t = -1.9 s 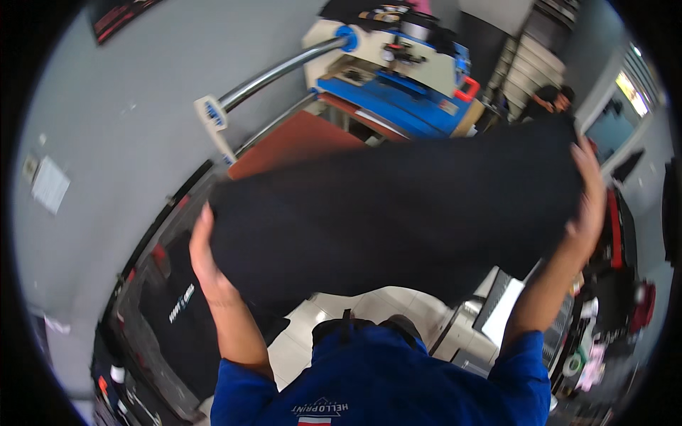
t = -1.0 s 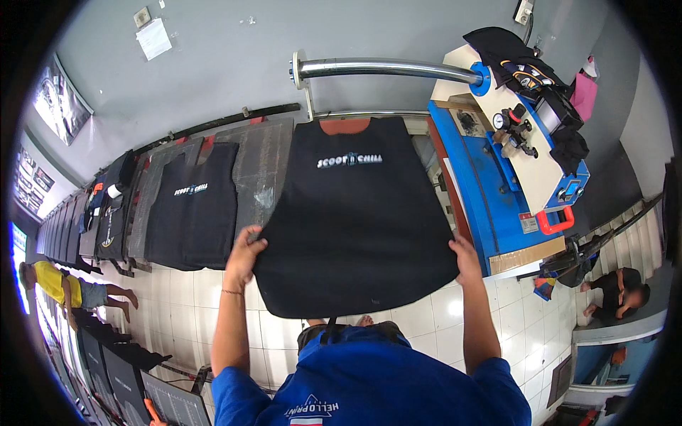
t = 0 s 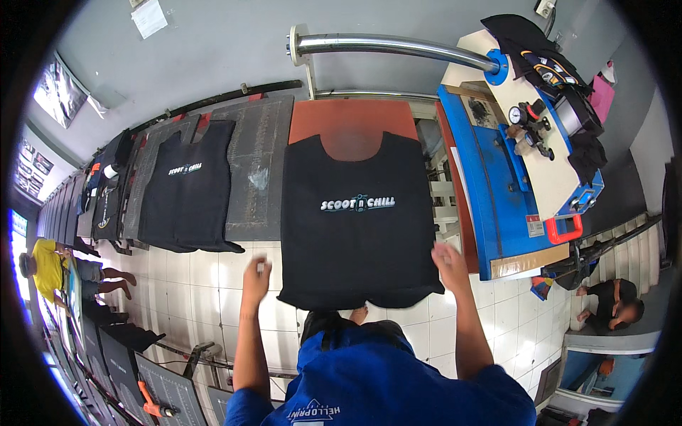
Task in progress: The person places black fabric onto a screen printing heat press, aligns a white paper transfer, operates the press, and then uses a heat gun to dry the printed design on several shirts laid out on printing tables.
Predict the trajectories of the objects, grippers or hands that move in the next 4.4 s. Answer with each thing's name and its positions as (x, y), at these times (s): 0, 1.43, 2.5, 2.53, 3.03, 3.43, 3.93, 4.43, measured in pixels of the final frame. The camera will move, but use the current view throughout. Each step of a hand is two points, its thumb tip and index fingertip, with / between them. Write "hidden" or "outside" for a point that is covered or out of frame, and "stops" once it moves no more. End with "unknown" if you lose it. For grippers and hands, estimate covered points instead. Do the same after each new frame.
white paper sheet: outside outside outside outside outside (405, 363) (336, 230) (340, 231)
left hand: (268, 264)/(263, 258) (311, 163)/(300, 145) (299, 198)/(301, 198) (304, 213)/(307, 212) (314, 385)/(332, 386) (368, 336)/(368, 331) (314, 184)/(312, 178) (330, 158)/(332, 146)
right hand: (435, 252)/(438, 243) (398, 162)/(413, 146) (343, 382)/(344, 381) (339, 390)/(340, 390) outside (419, 370)/(430, 371) (393, 301)/(397, 295) (375, 297)/(374, 298)

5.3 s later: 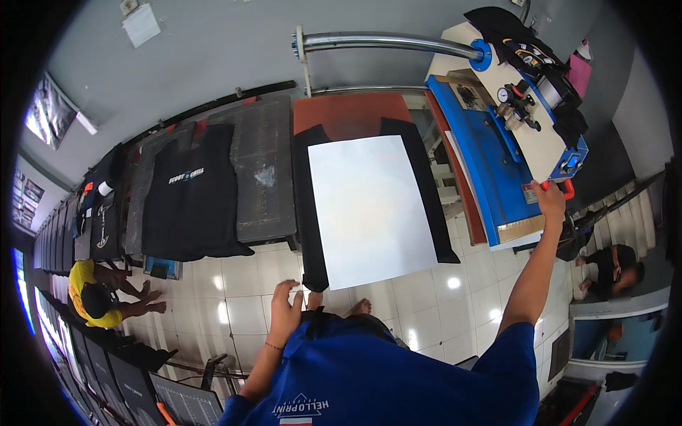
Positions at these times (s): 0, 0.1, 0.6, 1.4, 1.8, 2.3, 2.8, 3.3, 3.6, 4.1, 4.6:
blue and cream heat press head: (509, 144) (509, 144) (507, 150) (509, 149) (492, 141) (492, 141) hidden hidden hidden hidden hidden
orange heat gun: (165, 413) (165, 413) (165, 413) (165, 413) (165, 413) (165, 413) (165, 413) (165, 413) (165, 413) outside (217, 425)
left hand: (299, 293)/(296, 285) (298, 303)/(297, 298) (502, 277)/(509, 245) (554, 241)/(544, 194) (481, 312)/(475, 279) (255, 396)/(252, 385) (206, 424)/(205, 418) outside outside outside (463, 418)/(468, 407)
right hand: (537, 184)/(550, 183) (534, 186)/(547, 186) (554, 196)/(558, 192) (575, 202)/(582, 180) (573, 197)/(579, 178) (308, 293)/(292, 282) (176, 341)/(174, 335) outside outside outside outside

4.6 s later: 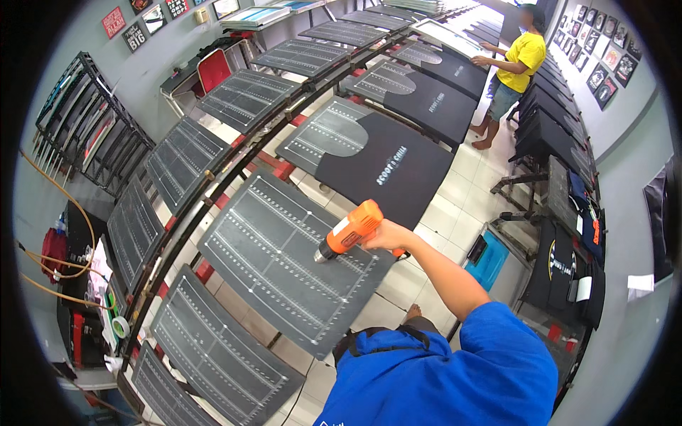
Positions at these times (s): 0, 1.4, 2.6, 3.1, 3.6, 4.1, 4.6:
orange heat gun: (355, 228) (468, 77) (446, 72) (446, 72) (446, 72) (446, 73) (453, 73)
power cord with white socket: (114, 364) (371, 147) (352, 144) (345, 138) stops
left hand: outside (421, 194)/(428, 200) (412, 194)/(410, 205) stops
right hand: (367, 248)/(363, 238) (479, 89)/(473, 93) (457, 83)/(454, 86) (456, 83)/(454, 88) (457, 84)/(455, 88) (457, 84)/(457, 89) (463, 85)/(461, 89)

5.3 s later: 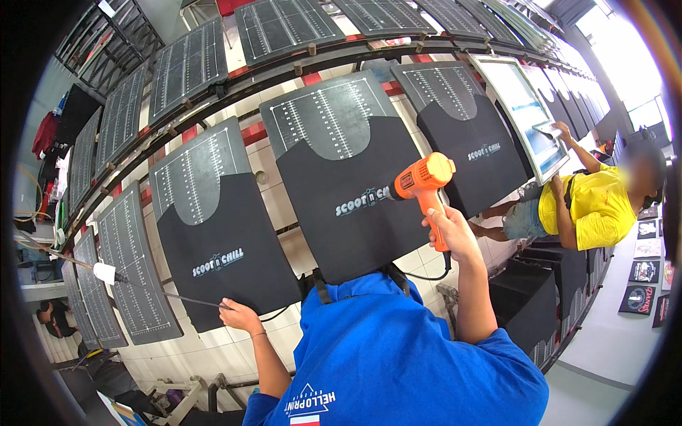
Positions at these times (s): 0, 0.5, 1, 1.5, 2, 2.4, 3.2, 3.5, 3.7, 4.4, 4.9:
orange heat gun: (423, 181) (417, 180) (420, 187) (398, 196) (383, 200) (371, 205) (361, 207) (366, 205) (366, 206) (390, 182) (358, 201)
right hand: (428, 211)/(425, 213) (424, 209)/(421, 211) (420, 219)/(418, 219) (403, 230)/(400, 230) (390, 236)/(387, 233) (382, 239)/(380, 239) (375, 243)/(373, 240) (376, 242)/(374, 239) (380, 240)/(378, 238) (395, 217)/(392, 216) (371, 237)/(366, 234)

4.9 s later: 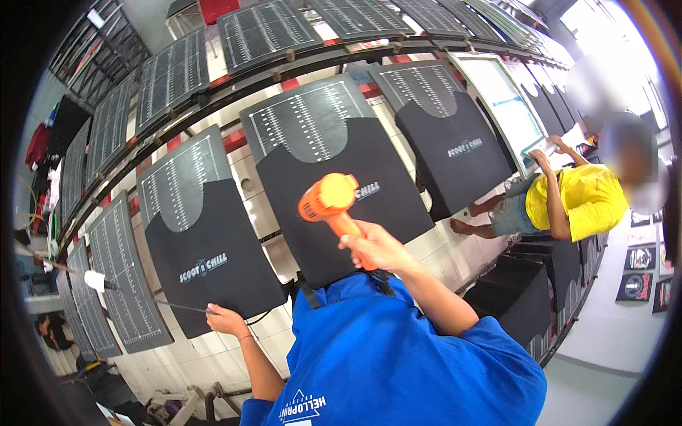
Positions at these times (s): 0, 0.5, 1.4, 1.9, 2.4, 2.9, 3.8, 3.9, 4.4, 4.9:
orange heat gun: (329, 202) (407, 187) (494, 128) (492, 126) (491, 125) (493, 126) (493, 139) (491, 140) (484, 142) (483, 137)
power cord with white socket: (95, 280) (93, 283) (106, 271) (178, 223) (174, 233) (175, 225) (178, 220) (176, 220) (178, 220) hidden
left hand: (209, 305)/(214, 310) (199, 318)/(208, 318) (283, 294)/(295, 294) (341, 263)/(342, 268) (333, 257)/(330, 264) stops
right hand: (344, 237)/(339, 235) (416, 219)/(409, 214) (498, 148)/(492, 151) (499, 146)/(493, 148) (498, 145)/(492, 146) (498, 146)/(493, 148) (503, 160)/(495, 161) (500, 162)/(493, 163) (496, 164)/(490, 164) (496, 158)/(488, 159)

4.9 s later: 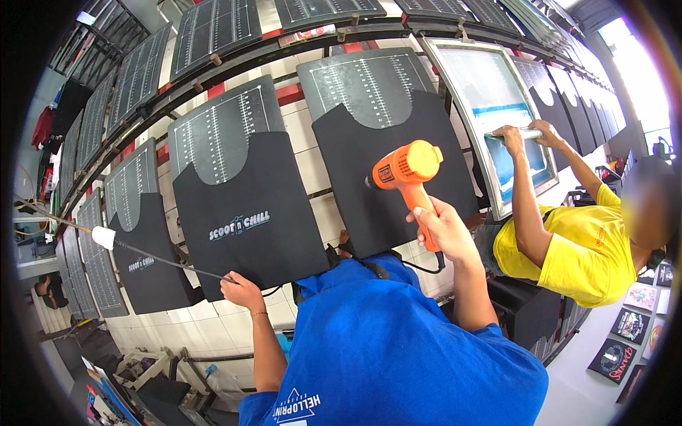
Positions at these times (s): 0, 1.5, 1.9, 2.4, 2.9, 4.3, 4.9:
orange heat gun: (407, 171) (468, 164) (464, 164) (461, 164) (448, 169) (428, 166) (408, 174)
right hand: (416, 208)/(411, 204) (465, 194)/(461, 191) (463, 194)/(458, 193) (463, 193)/(458, 193) (453, 200)/(447, 199) (432, 202)/(426, 200) (415, 213)/(411, 206)

